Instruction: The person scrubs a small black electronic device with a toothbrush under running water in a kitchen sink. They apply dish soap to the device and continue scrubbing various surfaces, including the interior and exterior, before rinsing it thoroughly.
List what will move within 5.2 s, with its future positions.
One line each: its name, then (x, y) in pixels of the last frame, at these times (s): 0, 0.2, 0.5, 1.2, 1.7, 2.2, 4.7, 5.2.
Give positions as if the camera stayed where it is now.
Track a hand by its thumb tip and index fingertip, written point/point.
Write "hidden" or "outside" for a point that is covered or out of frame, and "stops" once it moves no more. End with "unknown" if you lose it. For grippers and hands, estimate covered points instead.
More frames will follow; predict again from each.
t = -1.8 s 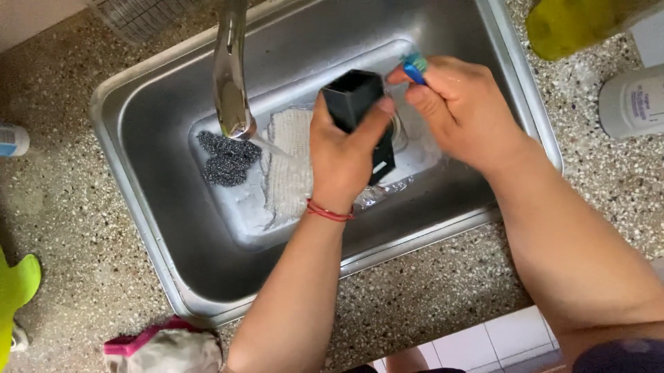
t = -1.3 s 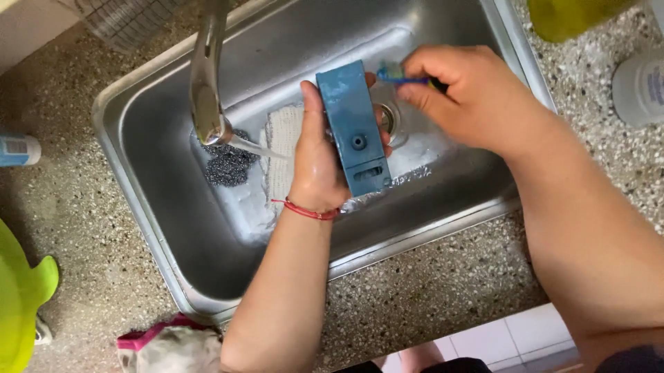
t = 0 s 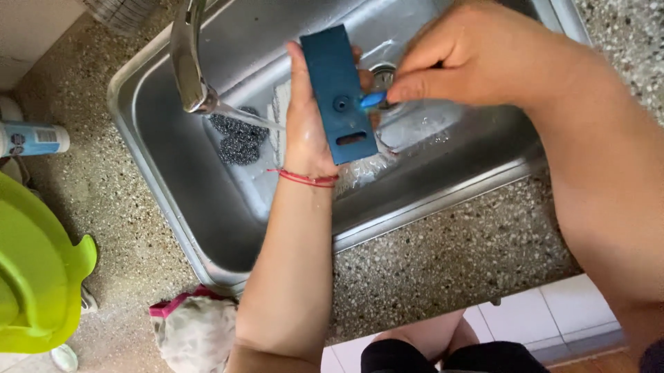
black rectangular device casing: (338, 94) (334, 95) (327, 88) (332, 84) (308, 88) (327, 96) (372, 105) (359, 101)
blue and yellow toothbrush: (392, 93) (391, 119) (389, 106) (378, 107) (387, 73) (412, 83) (399, 44) (399, 53)
left hand: (288, 47)/(358, 59) (285, 50)/(355, 61) (268, 52)/(332, 61) (271, 57)/(330, 68) (278, 71)/(299, 52) (294, 66)/(328, 60) (336, 62)/(335, 61) (321, 57)/(385, 67)
right hand: (392, 112)/(412, 113) (390, 128)/(430, 123) (383, 124)/(445, 112) (380, 112)/(399, 119) (354, 90)/(316, 75) (384, 57)/(426, 71) (377, 64)/(369, 56) (357, 73)/(377, 73)

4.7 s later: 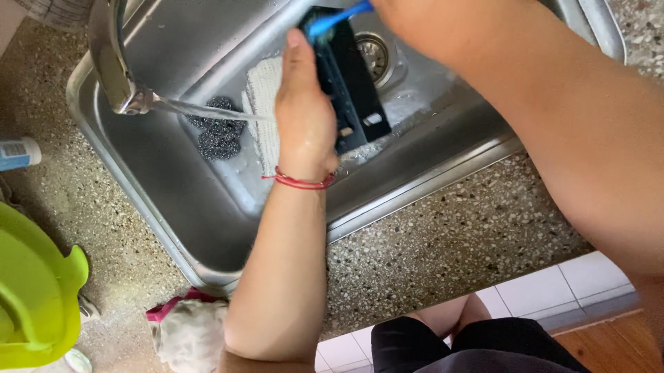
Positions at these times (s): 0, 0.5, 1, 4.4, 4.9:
black rectangular device casing: (344, 81) (329, 78) (316, 58) (299, 63) (286, 57)
blue and yellow toothbrush: (368, 5) (368, 16) (377, 14) (365, 21) (348, 39)
left hand: (291, 35)/(300, 35) (278, 32)/(354, 34) (237, 32)/(333, 16) (224, 25)/(288, 27) (208, 28)/(270, 25)
right hand: (346, 32)/(337, 24) (323, 45)/(346, 43) outside (383, 25)/(363, 15) (335, 22)/(350, 23)

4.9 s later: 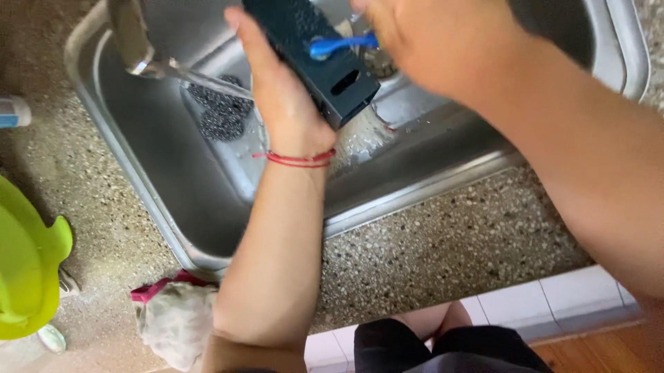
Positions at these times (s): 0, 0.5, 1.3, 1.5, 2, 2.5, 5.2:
black rectangular device casing: (313, 52) (292, 51) (309, 65) (313, 65) (322, 65) (316, 66) (288, 46)
blue and yellow toothbrush: (376, 39) (385, 51) (377, 108) (375, 118) (393, 84) (395, 63) (407, 20)
left hand: (236, 12)/(299, 16) (211, 39)/(279, 22) (219, 27)/(309, 28) (223, 25)/(312, 26) (230, 20)/(318, 24) (221, 23)/(313, 26) (228, 28)/(294, 30)
right hand: (365, 21)/(378, 24) (375, 56)/(394, 71) (380, 110)/(414, 95) (378, 107)/(415, 93) (351, 61)/(418, 59) (356, 53)/(414, 57) (413, 39)/(391, 41)

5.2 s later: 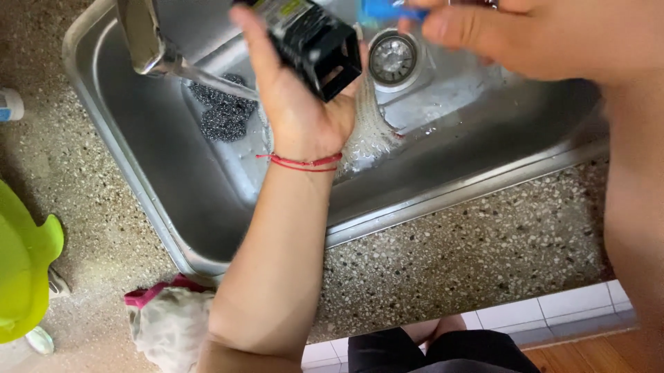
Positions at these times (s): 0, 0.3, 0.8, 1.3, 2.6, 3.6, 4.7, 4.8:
black rectangular device casing: (301, 36) (298, 38) (284, 39) (275, 39) (298, 36) (296, 39) (303, 46) (296, 46)
blue and yellow toothbrush: (423, 13) (435, 56) (396, 61) (372, 80) (383, 44) (374, 96) (345, 103) (347, 108)
left hand: (242, 15)/(308, 20) (265, 3)/outside (258, 2)/outside (248, 7)/outside (278, 10)/(292, 1) (243, 12)/(290, 2) (247, 19)/(295, 10) (245, 20)/(290, 11)
right hand: (428, 34)/(405, 35) (451, 62)/(421, 63) (405, 63)/(432, 85) (382, 78)/(434, 102) (390, 55)/(422, 63) (367, 108)/(428, 136) (345, 115)/(396, 158) (350, 120)/(406, 153)

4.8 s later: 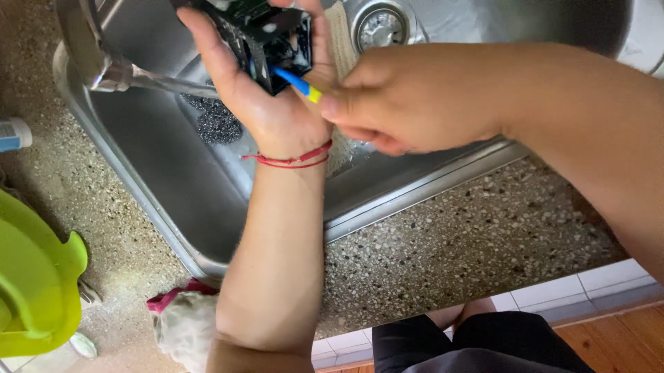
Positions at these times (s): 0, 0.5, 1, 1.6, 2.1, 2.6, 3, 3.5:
black rectangular device casing: (254, 35) (280, 35) (278, 24) (386, 20) outside outside (357, 39) (390, 47)
blue and yellow toothbrush: (314, 95) (408, 47) hidden hidden outside outside outside outside
left hand: (192, 15)/outside (217, 10)/outside (236, 1)/outside (341, 13)/(431, 20) outside/(368, 27) outside (392, 23)/outside (423, 19)/outside
right hand: (321, 108)/(384, 137) (413, 58)/(461, 77) unknown

